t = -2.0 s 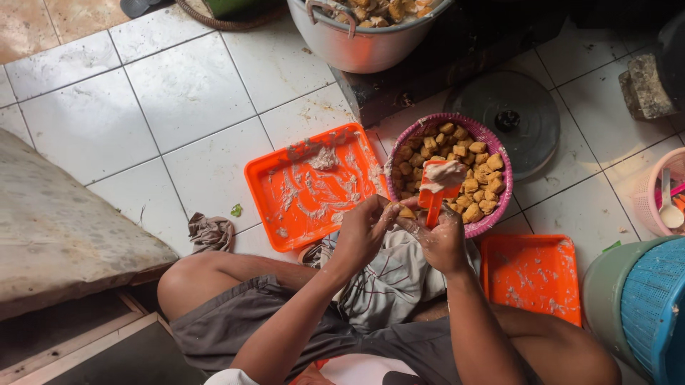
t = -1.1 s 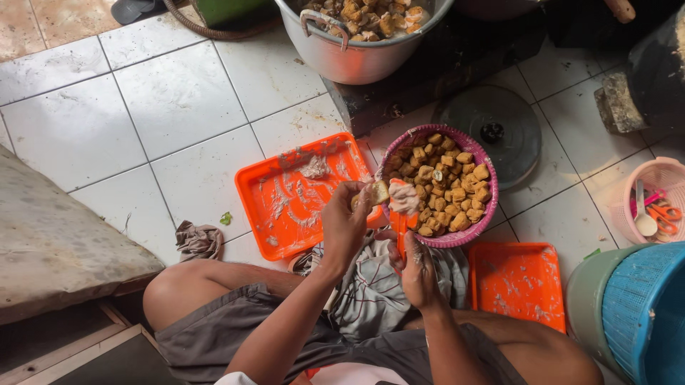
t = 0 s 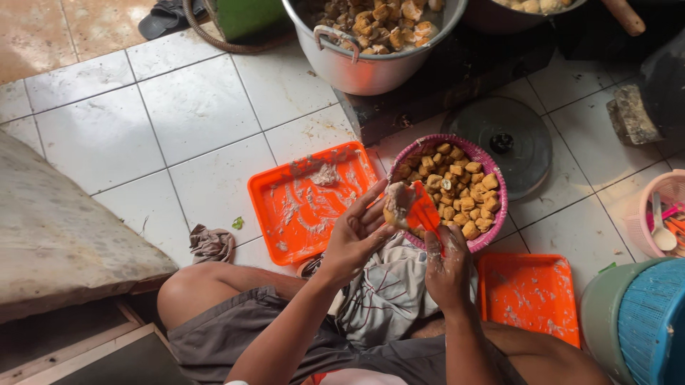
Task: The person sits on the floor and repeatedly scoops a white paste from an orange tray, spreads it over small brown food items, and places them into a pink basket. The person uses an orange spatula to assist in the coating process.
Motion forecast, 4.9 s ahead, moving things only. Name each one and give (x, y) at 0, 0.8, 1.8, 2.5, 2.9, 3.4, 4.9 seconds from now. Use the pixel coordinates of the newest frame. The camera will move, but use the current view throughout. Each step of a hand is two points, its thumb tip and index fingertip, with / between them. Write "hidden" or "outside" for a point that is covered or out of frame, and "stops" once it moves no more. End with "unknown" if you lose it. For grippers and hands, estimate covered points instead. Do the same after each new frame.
orange spatula: (418, 211) (407, 204) (494, 212) (478, 154) (434, 147) (412, 165) (343, 174)
brown fried tofu puff: (393, 214) (379, 192) hidden hidden hidden hidden hidden
brown fried tofu puff: hidden hidden hidden hidden hidden (383, 201) (324, 255)
left hand: (391, 230)/(383, 182) (381, 200)/(375, 153) (377, 160)/(368, 140) (350, 234)/(350, 222) (363, 246)/(364, 234) (367, 231)/(362, 210) (325, 256)/(324, 241)
right hand: (429, 233)/(425, 230) (425, 227)/(416, 232) (465, 233)/(459, 232) (459, 181)/(460, 177) (425, 174)/(427, 166) (390, 196)/(389, 202) (348, 186)/(345, 183)

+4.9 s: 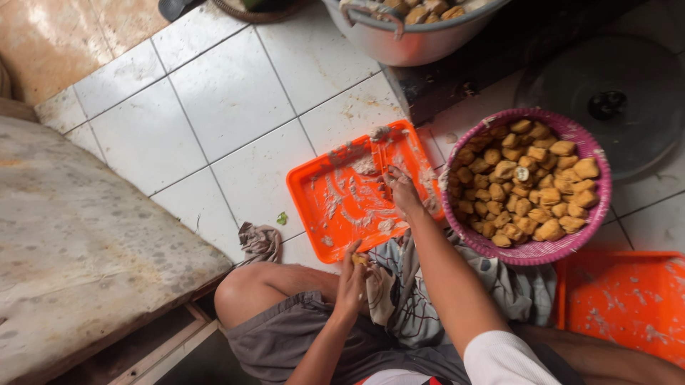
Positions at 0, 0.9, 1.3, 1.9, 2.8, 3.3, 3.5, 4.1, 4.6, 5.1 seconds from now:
orange spatula: (379, 160) (444, 207) (446, 242) (462, 251) (443, 255) (489, 251) (510, 254) (575, 191) (535, 146) (466, 236)
brown fried tofu puff: (360, 261) (413, 261) (399, 233) (426, 254) (415, 255) (421, 173) (482, 28) hidden hidden hidden
left hand: (360, 263)/(359, 244) (397, 268)/(404, 257) (389, 241)/(395, 229) (402, 274)/(415, 244) (417, 263)/(409, 245) (423, 181)/(428, 179) (486, 36)/(486, 26) (391, 251)/(393, 246) (397, 269)/(402, 261) (423, 276)/(413, 255)
right hand: (385, 175)/(381, 170) (429, 255)/(422, 247) (463, 268)/(434, 282) (482, 283)/(482, 272) (472, 295)/(450, 282) (503, 282)/(474, 286) (523, 283)/(491, 285) (528, 211)/(527, 207) (514, 167)/(525, 162) (434, 274)/(422, 275)

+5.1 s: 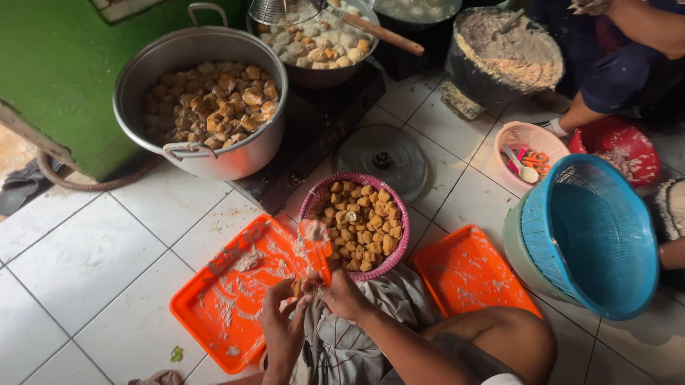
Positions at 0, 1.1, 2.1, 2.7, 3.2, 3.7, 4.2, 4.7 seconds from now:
orange spatula: (316, 247) (306, 261) (328, 261) (317, 261) (313, 273) (308, 280) (332, 248) (386, 229)
brown fried tofu puff: (301, 288) (280, 299) (283, 256) (283, 284) (284, 283) (272, 289) (277, 236) hidden
left hand: (306, 297)/(293, 284) (274, 301)/(279, 301) (277, 277)/(273, 251) (282, 299)/(278, 264) (300, 297)/(291, 262) (290, 295)/(271, 278) (291, 229)/(283, 228) (260, 189)/(242, 165)
right hand: (304, 284)/(302, 293) (300, 298)/(301, 294) (347, 283)/(345, 287) (343, 281)/(336, 251) (341, 286)/(330, 260) (331, 304)/(315, 281) (345, 276)/(335, 264) (372, 257)/(363, 250)

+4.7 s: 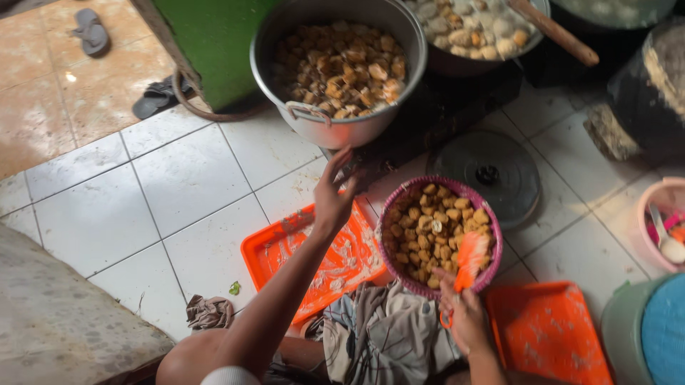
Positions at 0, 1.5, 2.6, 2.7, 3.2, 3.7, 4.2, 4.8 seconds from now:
orange spatula: (470, 260) (368, 258) (311, 244) (311, 238) (320, 232) (355, 275) (381, 278) (379, 293)
brown fried tofu puff: hidden (352, 281) (286, 302) (288, 303) (299, 306) (344, 319) (344, 310) (351, 295)
left hand: (356, 178)/(346, 150) (345, 273)/(354, 279) (285, 304)/(293, 299) (286, 305)/(295, 301) (299, 304)/(299, 305) (339, 321)/(340, 315) (349, 309)/(348, 312) (351, 308)/(342, 270)
right hand: (446, 284)/(435, 272) (352, 289)/(353, 269) (314, 250)/(307, 253) (313, 247)/(307, 249) (327, 251)/(324, 256) (344, 321)/(350, 313) (378, 319)/(376, 307) (389, 320)/(386, 303)

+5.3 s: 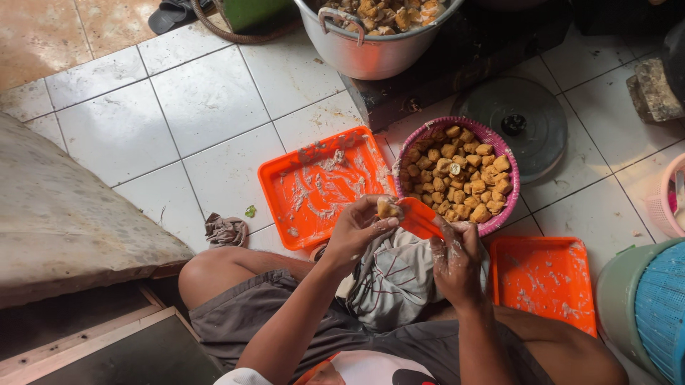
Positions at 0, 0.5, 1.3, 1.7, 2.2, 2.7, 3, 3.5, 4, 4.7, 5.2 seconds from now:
orange spatula: (416, 218) (401, 208) (409, 220) (461, 203) (487, 179) (457, 174) (504, 175) (440, 205) (414, 206) (342, 198) (331, 182)
brown fried tofu puff: (386, 210) (373, 182) (369, 172) (393, 39) hidden hidden hidden hidden hidden hidden hidden
brown fried tofu puff: hidden hidden hidden hidden hidden hidden (469, 195) (405, 238) (381, 245) (313, 230) (302, 244)
left hand: (396, 223)/(394, 203) (368, 179)/(368, 173) (380, 171)/(378, 169) (401, 44)/(382, 32) (356, 225)/(357, 219) (373, 220)/(377, 213) (411, 220)/(414, 210) (398, 246)/(396, 226) (371, 239)/(380, 240) (309, 226)/(311, 227) (300, 243)/(303, 242)
right hand: (432, 238)/(436, 217) (424, 233)/(422, 207) (409, 243)/(395, 233) (456, 237)/(439, 227) (465, 204)/(466, 201) (463, 200)/(467, 197) (464, 192)/(472, 194) (409, 238)/(407, 234) (386, 246)/(387, 242) (342, 206)/(337, 210) (339, 189)/(340, 188)

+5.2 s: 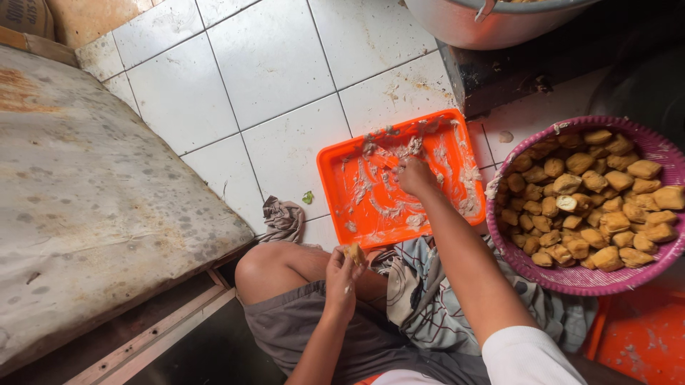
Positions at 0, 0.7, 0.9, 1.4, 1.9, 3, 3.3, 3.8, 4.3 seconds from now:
orange spatula: (392, 163) (388, 191) (443, 216) (489, 249) (487, 287) (539, 330) (497, 322) (458, 323) (518, 285)
brown fried tofu puff: (352, 252) (372, 238) (412, 256) (446, 275) (458, 263) (468, 303) (466, 346) (470, 311) (496, 103)
left hand: (350, 251)/(353, 250) (379, 240)/(376, 231) (419, 256)/(417, 247) (438, 283)/(439, 259) (456, 282)/(452, 254) (461, 306)/(460, 298) (468, 336)/(473, 336) (471, 327)/(473, 307) (486, 131)/(483, 98)
right hand: (401, 173)/(402, 170) (389, 239)/(392, 224) (421, 264)/(427, 251) (471, 289)/(462, 280) (491, 327)/(468, 301) (566, 377)/(576, 350) (531, 377)/(538, 342) (462, 349)/(443, 323) (519, 328)/(496, 306)

